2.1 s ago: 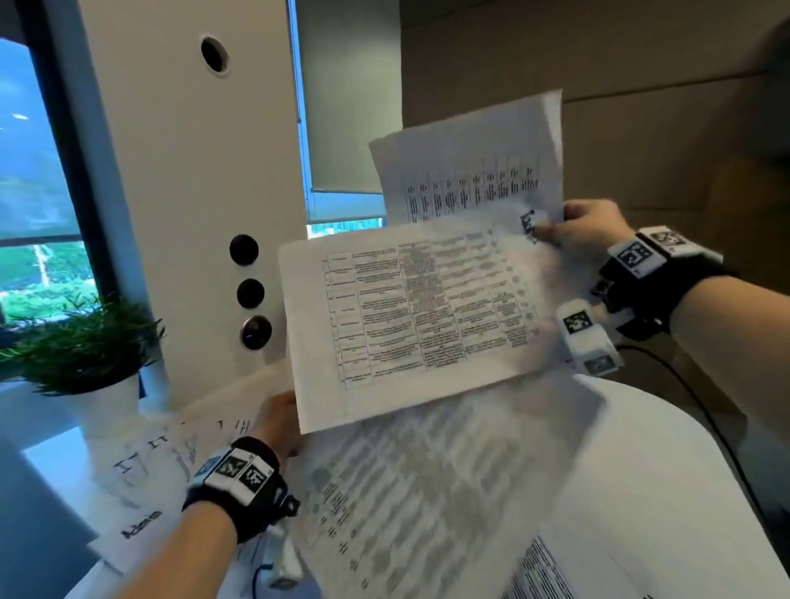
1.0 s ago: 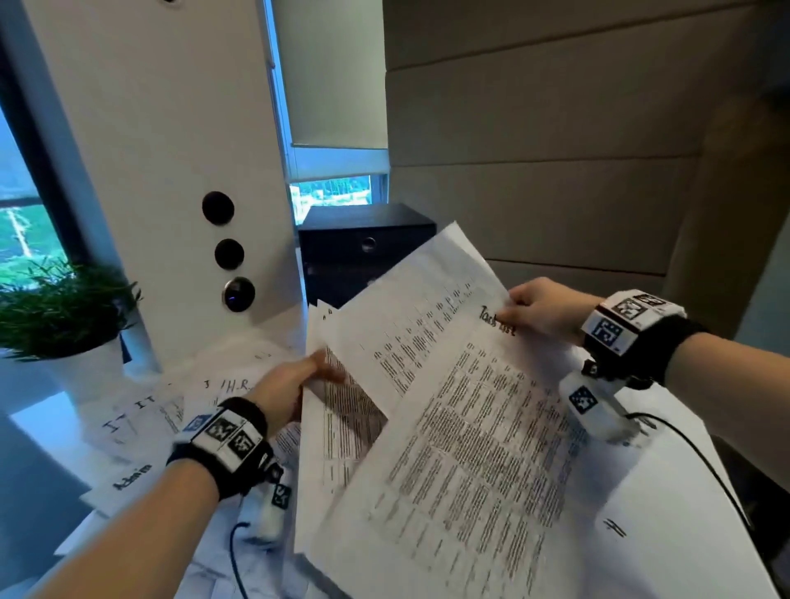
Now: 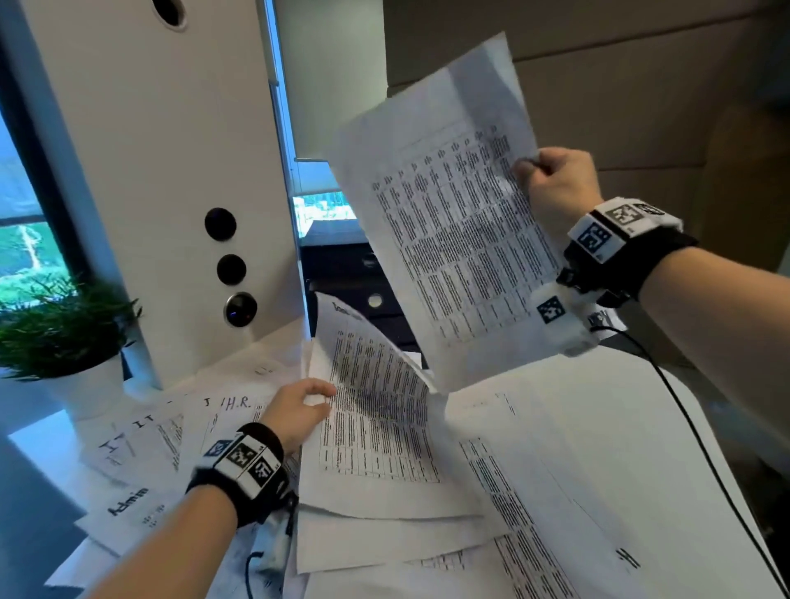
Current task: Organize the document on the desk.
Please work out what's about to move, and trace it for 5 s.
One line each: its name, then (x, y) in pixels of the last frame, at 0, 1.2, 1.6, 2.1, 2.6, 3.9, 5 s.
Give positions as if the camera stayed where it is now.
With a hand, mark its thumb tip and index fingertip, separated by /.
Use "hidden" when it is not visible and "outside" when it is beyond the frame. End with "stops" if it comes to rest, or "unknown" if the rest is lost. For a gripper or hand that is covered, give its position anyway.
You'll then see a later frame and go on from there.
stack of printed documents: (383, 451) (381, 476) (374, 430) (379, 421) (391, 458) (395, 245) (365, 405)
printed Task List sheet: (383, 414) (332, 364) hidden hidden hidden hidden hidden
printed table sheet: (457, 222) (410, 462) hidden hidden hidden hidden hidden
left hand: (326, 407)/(337, 393) (349, 417)/(350, 412) (325, 426)/(314, 387) (327, 423)/(338, 405) (350, 375)/(357, 412) (352, 284)/(290, 247) (313, 402)/(303, 395)
right hand: (515, 166)/(506, 173) (358, 378)/(347, 355) (407, 485)/(391, 437) outside/(459, 587) (382, 369)/(408, 360) (444, 263)/(449, 246) (514, 496)/(548, 457)

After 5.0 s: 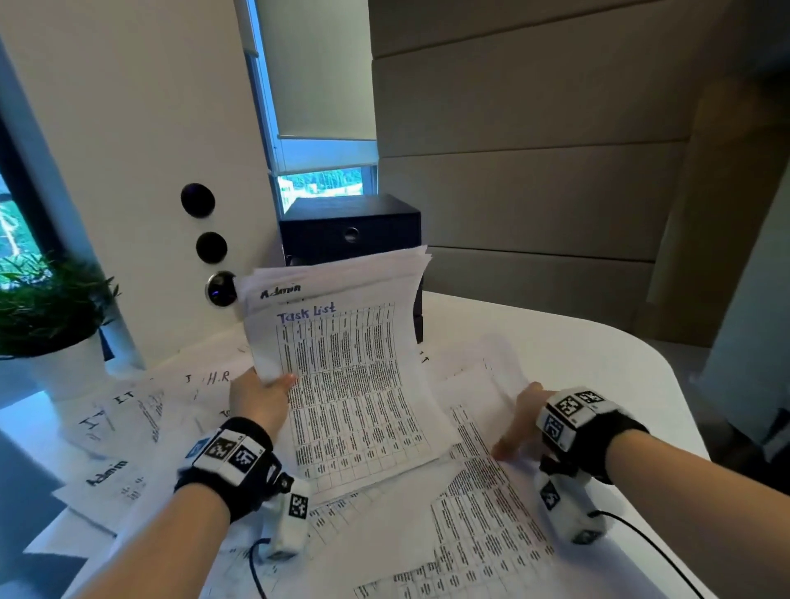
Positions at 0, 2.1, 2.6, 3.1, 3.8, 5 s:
stack of printed documents: (346, 377) (442, 295) (476, 315) (478, 325) (469, 291) (462, 291)
right hand: (490, 459)/(524, 423) (498, 275)/(505, 267) unknown

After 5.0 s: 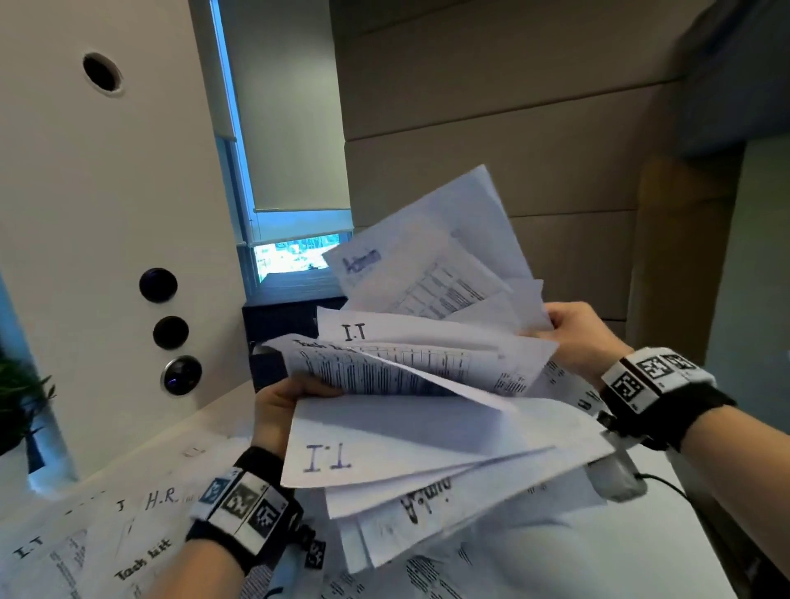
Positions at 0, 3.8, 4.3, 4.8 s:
stack of printed documents: (432, 389) (346, 402) (398, 404) (418, 401)
left hand: (330, 400)/(333, 399) (285, 406)/(252, 402) unknown
right hand: (508, 337)/(508, 329) (534, 301)/(537, 294) (485, 293)/(492, 285) (421, 326)/(434, 297)

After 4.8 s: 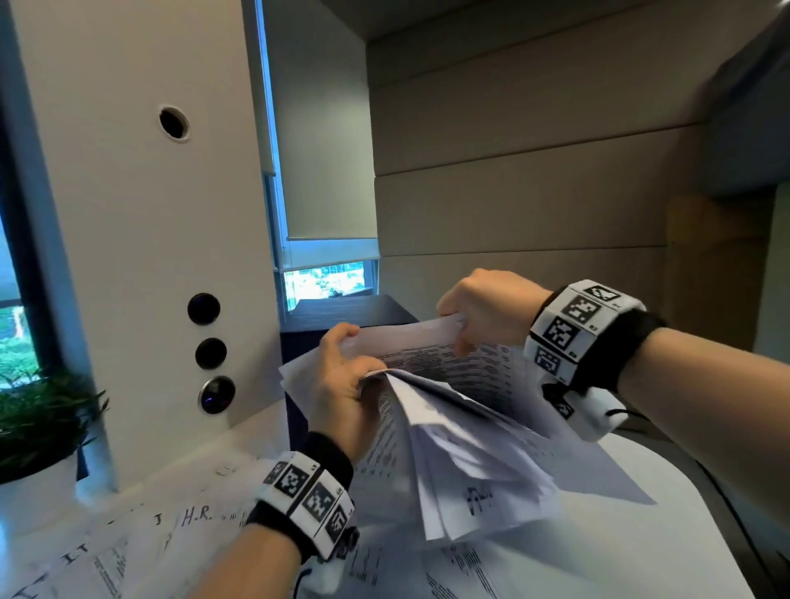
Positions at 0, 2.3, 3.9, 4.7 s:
stack of printed documents: (451, 432) (321, 392) (348, 338) (401, 426)
left hand: (378, 370)/(387, 363) (265, 418)/(265, 420) (247, 336)/(249, 330) (335, 379)/(284, 357)
right hand: (455, 359)/(469, 333) (504, 385)/(484, 372) (402, 343)/(408, 332) (438, 369)/(461, 339)

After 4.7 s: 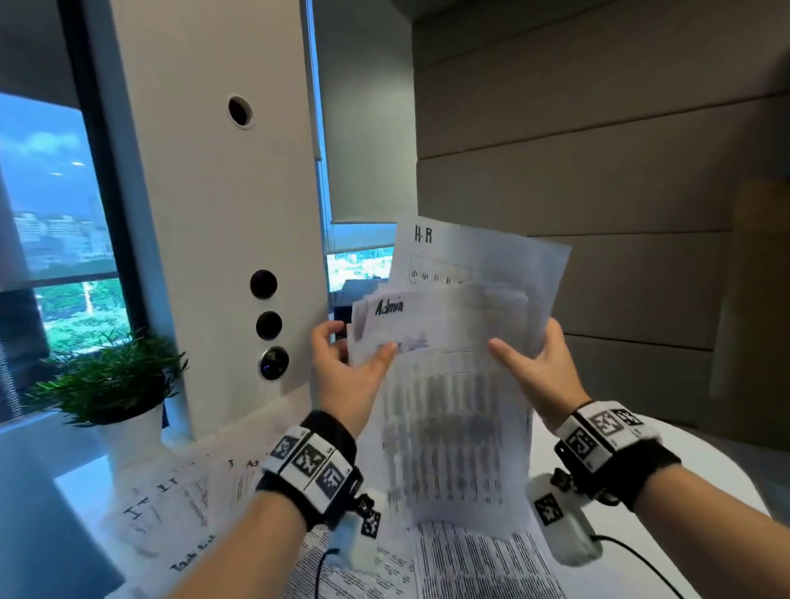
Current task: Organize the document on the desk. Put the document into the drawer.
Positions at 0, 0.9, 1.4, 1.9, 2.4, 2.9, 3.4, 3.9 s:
stack of printed documents: (454, 389) (456, 413) (418, 385) (446, 353) (441, 427) (434, 427) (443, 391) (435, 375)
left hand: (395, 344)/(349, 323) (421, 387)/(377, 354) (359, 362)/(334, 359) (346, 379)/(326, 374) (363, 404)/(336, 377) (354, 399)/(341, 378) (347, 376)/(304, 374) (371, 368)/(389, 376)
right hand: (490, 339)/(512, 313) (474, 323)/(449, 277) (467, 393)/(488, 358) (521, 354)/(525, 343) (506, 415)/(517, 384) (491, 387)/(482, 362) (518, 381)/(512, 375) (508, 393)/(507, 396)

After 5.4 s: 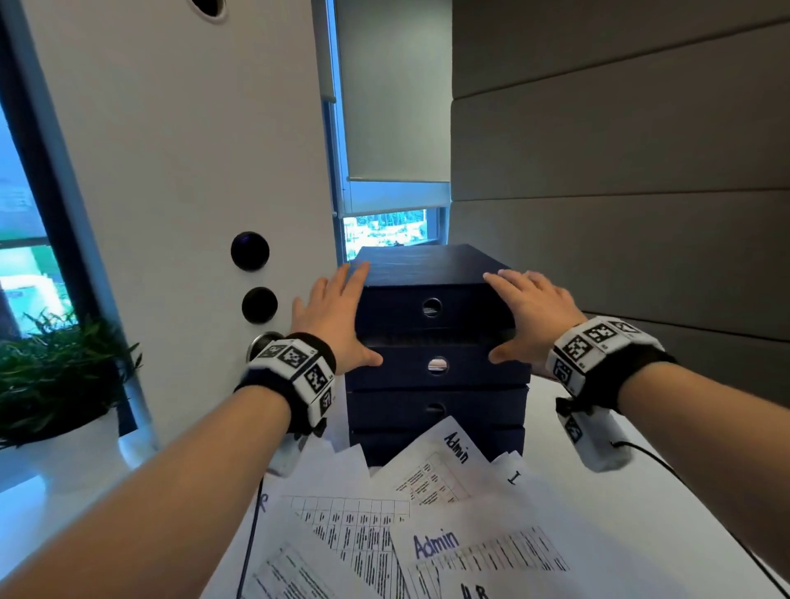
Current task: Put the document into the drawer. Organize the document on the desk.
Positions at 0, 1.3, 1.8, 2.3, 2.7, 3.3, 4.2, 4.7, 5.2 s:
stack of documents with H.R. top sheet: (475, 562) outside outside outside outside outside outside outside (528, 595)
left hand: (381, 360)/(364, 267) outside/(308, 584) outside/(325, 587) outside/(274, 597) outside outside/(425, 590) outside/(321, 574) outside/(395, 579) outside/(424, 551)
right hand: (489, 356)/(487, 270) outside outside outside outside outside outside outside (612, 574)/(625, 546)

